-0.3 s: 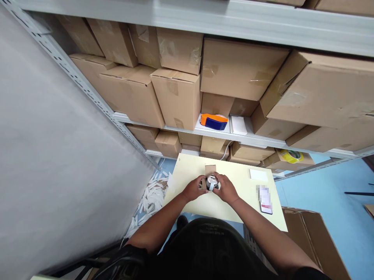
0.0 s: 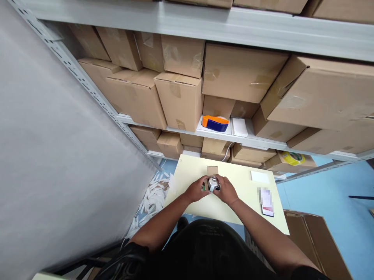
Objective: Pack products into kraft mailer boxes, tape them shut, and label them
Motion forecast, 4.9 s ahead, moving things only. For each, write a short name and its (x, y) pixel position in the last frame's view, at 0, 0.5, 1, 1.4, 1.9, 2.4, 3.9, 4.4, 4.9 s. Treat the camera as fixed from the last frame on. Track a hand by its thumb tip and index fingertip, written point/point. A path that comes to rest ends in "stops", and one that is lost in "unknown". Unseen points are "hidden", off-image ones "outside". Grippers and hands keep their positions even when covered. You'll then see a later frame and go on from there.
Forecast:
small green and white product box: (210, 187) (212, 190) (212, 190) (214, 190) (215, 189) (215, 191) (207, 180) (195, 161) (194, 162)
left hand: (209, 194)/(209, 178) (209, 192)/(211, 178) (211, 194)/(211, 178) (212, 196)/(210, 179) (211, 193)/(215, 183) (211, 196)/(215, 190) (202, 182)/(203, 176) (188, 161)/(190, 157) (187, 161)/(189, 158)
right hand: (216, 190)/(214, 176) (216, 193)/(213, 177) (213, 189)/(214, 177) (218, 194)/(217, 183) (219, 191)/(220, 187) (221, 197)/(221, 185) (210, 187)/(209, 178) (195, 167)/(196, 161) (196, 167)/(198, 163)

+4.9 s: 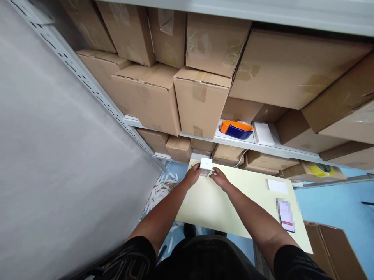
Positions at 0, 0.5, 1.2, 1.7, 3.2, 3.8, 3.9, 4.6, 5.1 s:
orange and blue tape dispenser: (237, 130) (237, 130) (234, 129) (251, 163) (263, 211) stops
left hand: (201, 169)/(203, 165) (198, 183)/(198, 181) (203, 212)/(204, 211) unknown
right hand: (210, 176)/(211, 169) (219, 192)/(219, 186) (240, 136)/(241, 132) (255, 173)/(257, 168) (242, 231)/(237, 227) outside outside unknown

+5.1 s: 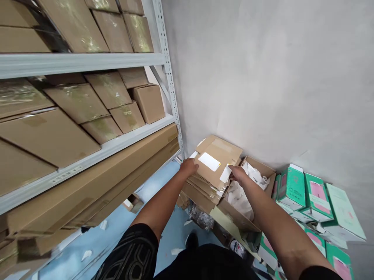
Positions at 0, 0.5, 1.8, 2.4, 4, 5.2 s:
left hand: (198, 165)/(195, 162) (200, 164)/(199, 163) outside unknown

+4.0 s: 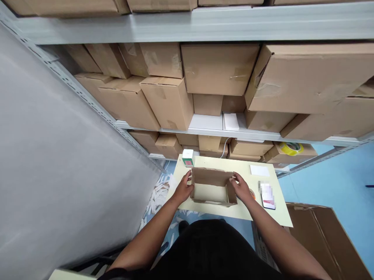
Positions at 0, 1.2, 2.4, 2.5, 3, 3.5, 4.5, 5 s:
orange and blue tape dispenser: (252, 194) (252, 194) (252, 194) (252, 194) (244, 195) (250, 188) (212, 182) (208, 185)
left hand: (193, 186)/(191, 171) (193, 178)/(196, 175) (194, 181)/(192, 175) (193, 180)/(191, 173) (200, 181)/(205, 180) (200, 181)/(205, 180) (197, 175)/(200, 181) (192, 178)/(194, 182)
right hand: (231, 180)/(231, 173) (234, 187)/(234, 181) unknown

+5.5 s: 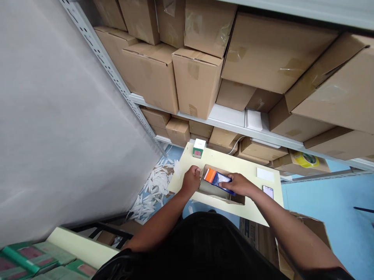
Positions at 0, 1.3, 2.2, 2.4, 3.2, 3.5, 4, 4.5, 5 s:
orange and blue tape dispenser: (217, 179) (221, 180) (222, 179) (229, 180) (230, 178) (230, 181) (250, 184) (268, 193) (253, 192)
left hand: (197, 169)/(199, 172) (208, 190)/(210, 172) (205, 180)/(210, 170) (204, 182)/(209, 173) (201, 177)/(203, 168) (201, 180)/(204, 171) (200, 179)/(204, 171) (202, 180)/(207, 171) (205, 179)/(207, 172)
right hand: (221, 185)/(225, 185) (221, 185)/(225, 184) (223, 184)/(225, 180) (231, 185)/(234, 184) (232, 182)/(236, 181) (231, 186)/(235, 185) (252, 187)/(258, 191) (269, 197)/(273, 199) (251, 190)/(255, 195)

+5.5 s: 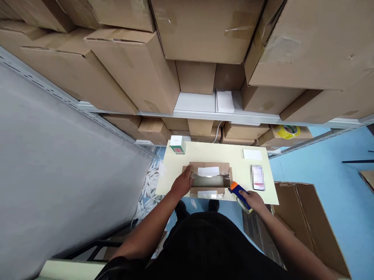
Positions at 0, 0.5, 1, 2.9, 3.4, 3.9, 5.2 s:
orange and blue tape dispenser: (240, 195) (237, 178) (244, 184) stops
left hand: (192, 178)/(192, 166) (193, 182)/(188, 164) (189, 171)/(192, 171) (186, 179)/(188, 178) (187, 200)/(189, 179) (186, 194)/(189, 182) (188, 186)/(184, 173)
right hand: (239, 190)/(243, 199) (237, 181)/(242, 182) (229, 173)/(227, 179) (229, 186)/(229, 179) (228, 195)/(228, 193) (227, 190)/(227, 187) (229, 190)/(229, 187)

